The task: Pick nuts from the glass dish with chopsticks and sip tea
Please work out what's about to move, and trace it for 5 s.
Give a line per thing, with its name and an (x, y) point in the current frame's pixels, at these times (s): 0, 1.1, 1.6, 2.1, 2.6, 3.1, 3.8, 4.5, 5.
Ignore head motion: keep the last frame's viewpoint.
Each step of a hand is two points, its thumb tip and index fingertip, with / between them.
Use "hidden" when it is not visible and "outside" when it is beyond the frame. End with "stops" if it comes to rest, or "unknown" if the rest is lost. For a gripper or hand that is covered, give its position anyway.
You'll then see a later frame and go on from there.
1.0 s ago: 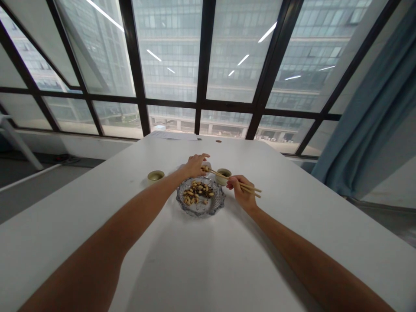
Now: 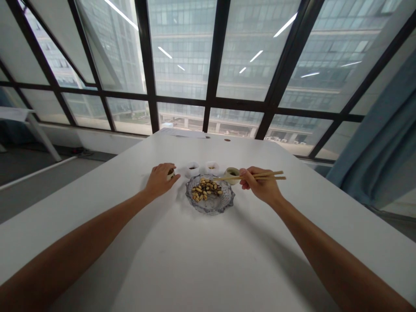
wooden chopsticks: (250, 177) (249, 178) (248, 177) (237, 185) (239, 187) (242, 187) (242, 201) (228, 178) (238, 184)
left hand: (179, 175)/(176, 169) (176, 175)/(165, 165) (176, 175)/(165, 165) (177, 177)/(166, 168) (177, 181)/(172, 165) (176, 176)/(166, 167) (194, 172)/(194, 156) (192, 175)/(194, 159) (193, 171)/(192, 160)
right hand: (238, 169)/(240, 180) (241, 169)/(240, 178) (241, 168)/(240, 178) (243, 175)/(241, 185) (246, 174)/(243, 187) (248, 174)/(243, 186) (235, 201)/(234, 201) (217, 172)/(218, 182) (230, 172)/(231, 187)

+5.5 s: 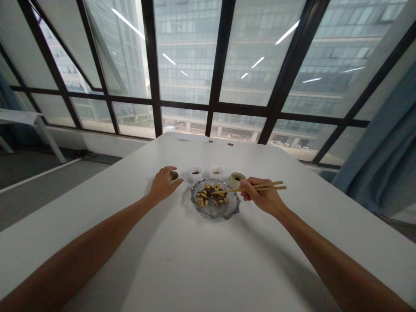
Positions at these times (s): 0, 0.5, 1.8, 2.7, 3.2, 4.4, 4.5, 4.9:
wooden chopsticks: (251, 188) (251, 190) (249, 218) (282, 185) (278, 190) (256, 195) (247, 193) (257, 193)
left hand: (181, 179)/(177, 170) (180, 179)/(175, 169) (181, 182)/(174, 168) (191, 175)/(183, 164) (240, 185)/(237, 169) (179, 172)/(177, 167) stops
right hand: (237, 182)/(241, 192) (233, 184)/(239, 194) (244, 225)/(239, 218) (285, 175)/(275, 182) (277, 181)/(268, 188) (243, 184)/(243, 200) (237, 183)/(240, 199) (239, 186)/(245, 199)

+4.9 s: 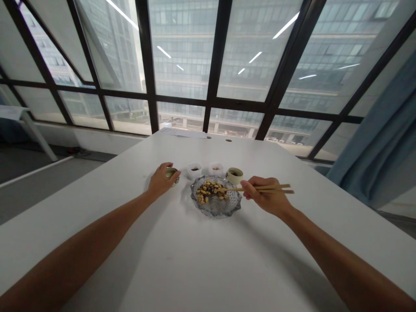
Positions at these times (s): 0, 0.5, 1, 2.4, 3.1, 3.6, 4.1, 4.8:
wooden chopsticks: (259, 189) (250, 192) (248, 196) (258, 213) (267, 203) (283, 186) (282, 190) (275, 190)
left hand: (178, 171)/(173, 166) (178, 172)/(173, 166) (178, 172)/(173, 166) (183, 182)/(176, 166) (181, 173)/(172, 161) (230, 176)/(227, 160) (234, 184)/(238, 165) (222, 168)/(222, 159)
right hand: (240, 182)/(246, 195) (234, 189)/(238, 196) (234, 191)/(236, 198) (250, 205)/(246, 211) (261, 192)/(253, 198) (288, 176)/(277, 183) (280, 179)/(269, 187) (265, 176)/(261, 193)

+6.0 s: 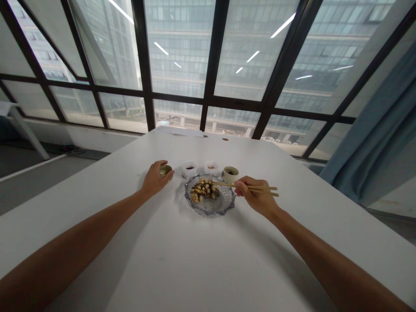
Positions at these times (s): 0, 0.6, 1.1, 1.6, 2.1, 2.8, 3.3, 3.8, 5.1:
wooden chopsticks: (244, 186) (249, 189) (252, 206) (248, 211) (251, 202) (250, 200) (251, 200) (240, 182) (232, 191)
left hand: (172, 171)/(167, 163) (176, 175)/(165, 164) (177, 180)/(173, 166) (177, 182)/(175, 167) (177, 180)/(173, 166) (172, 175)/(165, 163) (191, 173)/(193, 158) (192, 175)/(194, 160) (174, 177)/(166, 164)
right hand: (234, 181)/(235, 190) (258, 176)/(249, 187) (252, 199)/(241, 204) (247, 207)/(237, 211) (254, 192)/(244, 199) (256, 189)/(244, 197) (257, 189)/(244, 197) (241, 172)/(233, 179) (225, 182)/(227, 195)

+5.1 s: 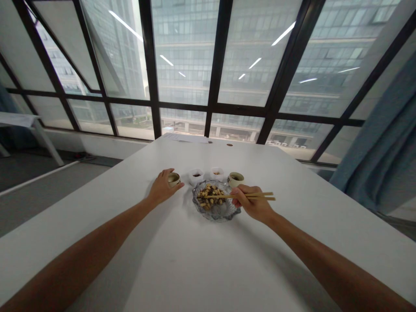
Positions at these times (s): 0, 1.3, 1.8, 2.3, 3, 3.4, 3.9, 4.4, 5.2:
wooden chopsticks: (238, 197) (257, 199) (259, 207) (263, 196) (247, 180) (255, 188) (258, 186) (250, 193) (253, 190)
right hand: (231, 188)/(233, 201) (264, 187)/(257, 197) (262, 196)/(252, 203) (271, 185)/(258, 193) (245, 174)/(240, 181) (251, 174)/(247, 189) (248, 176)/(244, 187) (239, 185)/(241, 199) (245, 179)/(243, 190)

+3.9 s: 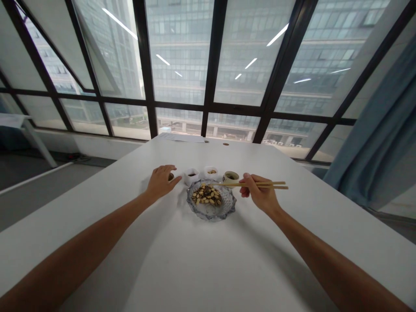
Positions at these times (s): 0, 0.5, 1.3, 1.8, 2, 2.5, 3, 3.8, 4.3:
wooden chopsticks: (252, 185) (244, 191) (247, 188) (252, 203) (247, 223) (245, 223) (261, 197) (256, 187) (279, 185)
left hand: (180, 177)/(177, 170) (176, 178)/(169, 170) (176, 179)/(170, 171) (176, 179)/(169, 170) (176, 179)/(169, 169) (180, 186)/(176, 172) (191, 174)/(184, 164) (233, 186)/(236, 169) (225, 176)/(225, 166)
right hand: (242, 174)/(238, 185) (233, 184)/(236, 198) (240, 178)/(237, 189) (241, 196)/(238, 202) (236, 219)/(230, 215) (235, 221)/(229, 215) (252, 194)/(247, 193) (253, 185)/(252, 190) (270, 171)/(260, 184)

